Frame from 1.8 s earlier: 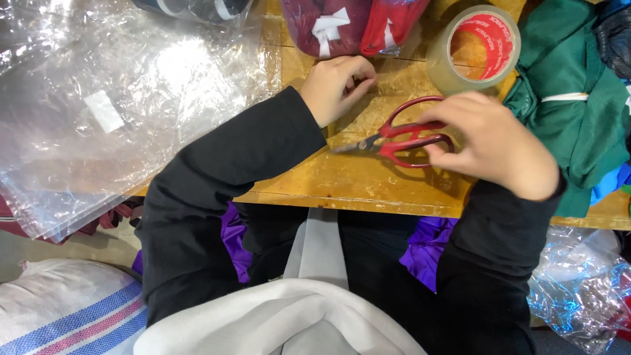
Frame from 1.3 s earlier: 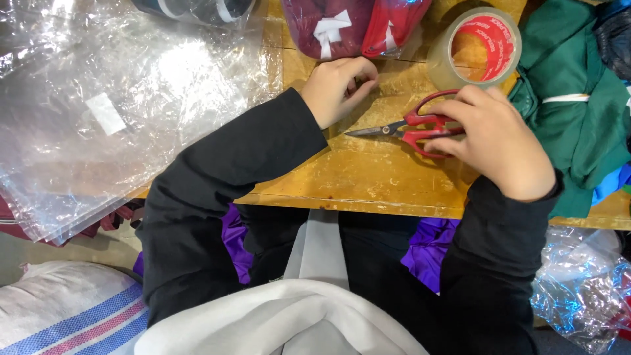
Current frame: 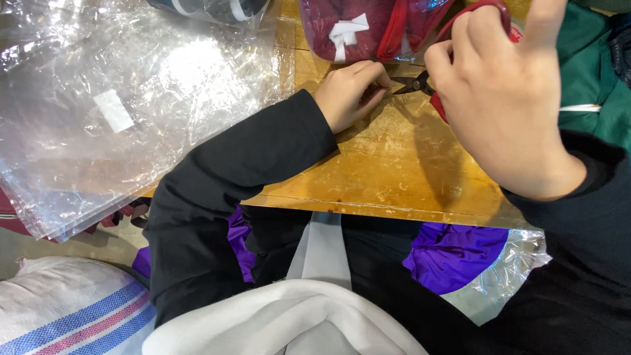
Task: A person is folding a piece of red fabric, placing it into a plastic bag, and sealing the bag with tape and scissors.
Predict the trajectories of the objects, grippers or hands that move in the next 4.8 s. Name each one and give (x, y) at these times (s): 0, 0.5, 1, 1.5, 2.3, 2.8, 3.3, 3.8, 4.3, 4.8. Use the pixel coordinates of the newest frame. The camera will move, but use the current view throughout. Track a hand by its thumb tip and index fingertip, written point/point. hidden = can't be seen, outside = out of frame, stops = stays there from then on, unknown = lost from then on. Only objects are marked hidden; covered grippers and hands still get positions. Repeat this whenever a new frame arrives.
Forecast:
red-handled scissors: (430, 81) (419, 82) (415, 81) (432, 79) (445, 73) (434, 74) (424, 127) (419, 140) stops
left hand: (382, 88)/(383, 86) (383, 89)/(383, 87) (384, 90)/(383, 87) (386, 87)/(383, 86) (384, 81)/(387, 72) (394, 117)/(409, 105) (384, 87)/(387, 62) (396, 92)/(396, 62) (407, 103)/(404, 73) (407, 108)/(397, 77)
right hand: (468, 44)/(471, 69) (454, 54)/(459, 64) (469, 52)/(464, 74) (466, 59)/(472, 58) (471, 83)/(491, 57) (458, 77)/(478, 51) (424, 143)/(468, 113) (412, 124)/(425, 111) (409, 98)/(413, 104) (513, 49)/(507, 59)

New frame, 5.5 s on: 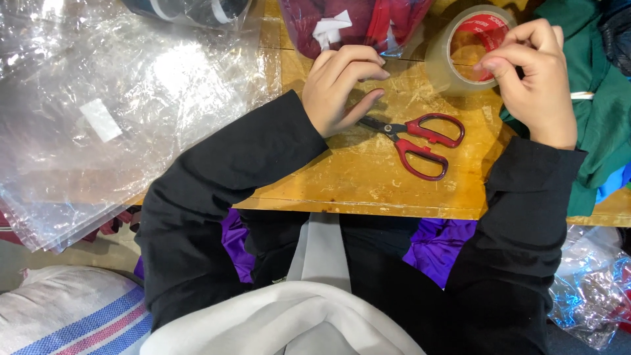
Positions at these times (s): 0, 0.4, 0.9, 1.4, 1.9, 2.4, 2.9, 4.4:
left hand: (382, 82)/(382, 73) (375, 80)/(383, 76) (368, 81)/(383, 78) (391, 100)/(398, 84) (427, 108)/(419, 101) (425, 102)/(421, 70) (409, 88)/(407, 75) (356, 88)/(355, 89)
right hand: (486, 54)/(478, 67) (483, 66)/(474, 73) (483, 82)/(477, 88) (526, 51)/(509, 48) (523, 34)/(522, 37) (506, 36)/(511, 33) (488, 33)/(494, 36) (565, 15)/(561, 22)

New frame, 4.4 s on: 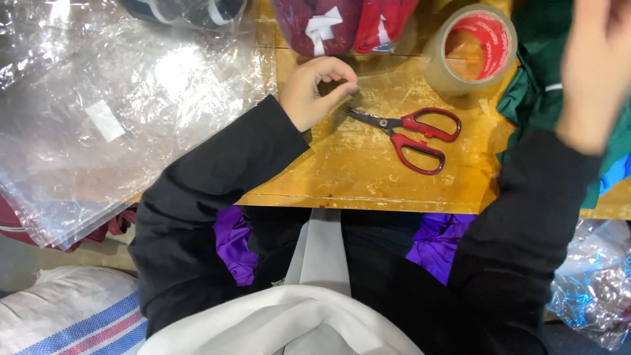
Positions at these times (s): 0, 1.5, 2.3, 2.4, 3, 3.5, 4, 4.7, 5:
red-handled scissors: (402, 130) (443, 131) (414, 98) (414, 97) (412, 98) (411, 94) (419, 98) (425, 97) (422, 91)
left hand: (356, 84)/(355, 85) (356, 88)/(350, 90) (357, 91)/(349, 92) (358, 91)/(350, 92) (357, 91)/(349, 94) (358, 93)/(350, 92) (356, 91)/(350, 90) (357, 111)/(354, 112) (364, 122)/(377, 98)
right hand: (567, 7)/(562, 14) (443, 154)/(482, 117) (431, 108)/(448, 96) (429, 107)/(448, 96) (463, 85)/(450, 96) (472, 81)/(457, 107) (460, 100)/(461, 77) (451, 107)/(468, 89) (442, 110)/(468, 70)

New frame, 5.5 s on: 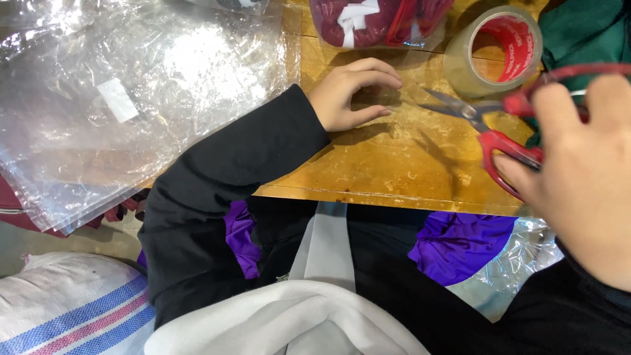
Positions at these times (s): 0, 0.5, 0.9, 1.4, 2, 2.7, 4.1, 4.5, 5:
red-handled scissors: (495, 118) (444, 141) (453, 141) stops
roll of clear tape: (494, 53) (494, 53) (494, 53) (494, 53) (502, 53) (503, 53) (499, 53) (496, 55) (485, 69)
left hand: (391, 111)/(401, 87) (393, 108)/(401, 84) (397, 112)/(403, 85) (390, 129)/(403, 76) (388, 90)/(399, 63) (379, 82)/(396, 62) stops
right hand: (494, 147)/(535, 106) (455, 148)/(465, 110) (398, 102)/(404, 104) (508, 65)/(506, 62) (538, 45)/(533, 43) (540, 43)/(533, 44) (507, 71)/(518, 71) (506, 73)/(508, 84) (497, 92)/(487, 100)

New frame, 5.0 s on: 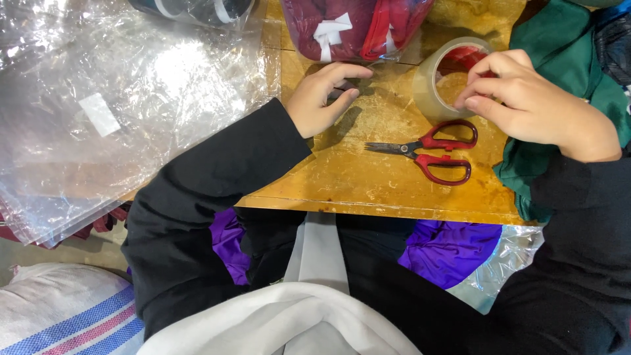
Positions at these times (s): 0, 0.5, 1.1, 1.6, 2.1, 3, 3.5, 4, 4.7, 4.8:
red-handled scissors: (425, 150) (425, 150) (425, 150) (425, 150) (425, 150) (425, 150) (425, 150) (426, 148) (454, 105) (443, 101)
roll of clear tape: (456, 79) (455, 81) (469, 57) (462, 56) stops
left hand: (353, 90)/(369, 74) (353, 89)/(369, 72) (356, 93)/(374, 88) (362, 104)/(380, 92) (354, 107)/(385, 88) (383, 93)/(380, 89) (378, 86)/(377, 87) (375, 90)/(374, 93) stops
right hand: (470, 101)/(462, 108) (468, 118)/(462, 113) (467, 72)/(482, 38) (391, 78)/(394, 80) (395, 76)/(396, 84) (394, 89)/(398, 91) (388, 97)/(410, 72) (435, 157)/(441, 136) (481, 112)/(490, 90) (477, 89)/(471, 85)

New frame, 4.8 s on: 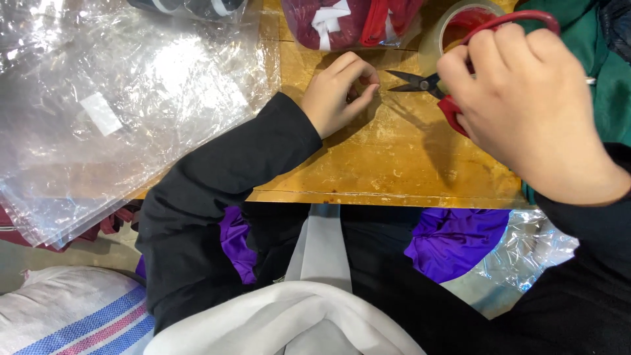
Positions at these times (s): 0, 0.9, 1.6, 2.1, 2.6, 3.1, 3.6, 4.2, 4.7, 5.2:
red-handled scissors: (444, 87) (408, 86) (409, 85) (429, 93) (433, 93) (439, 85) (478, 86) (451, 135) (465, 134) (465, 134)
left hand: (374, 84)/(373, 83) (375, 86)/(372, 85) (375, 86)/(372, 85) (372, 86)/(371, 86) (362, 84)/(361, 84) (367, 102)/(392, 95) (371, 106)/(393, 92) (377, 105)/(388, 93) (384, 109)/(388, 92) (380, 101)/(386, 87)
right hand: (478, 74)/(471, 70) (445, 63)/(439, 69) (444, 66)/(440, 72) (459, 76)/(459, 78) (473, 77)/(468, 76) (477, 69)/(472, 58) (481, 116)/(529, 69) (464, 152)/(477, 113) (383, 116)/(386, 113) (596, 30)/(569, 21)

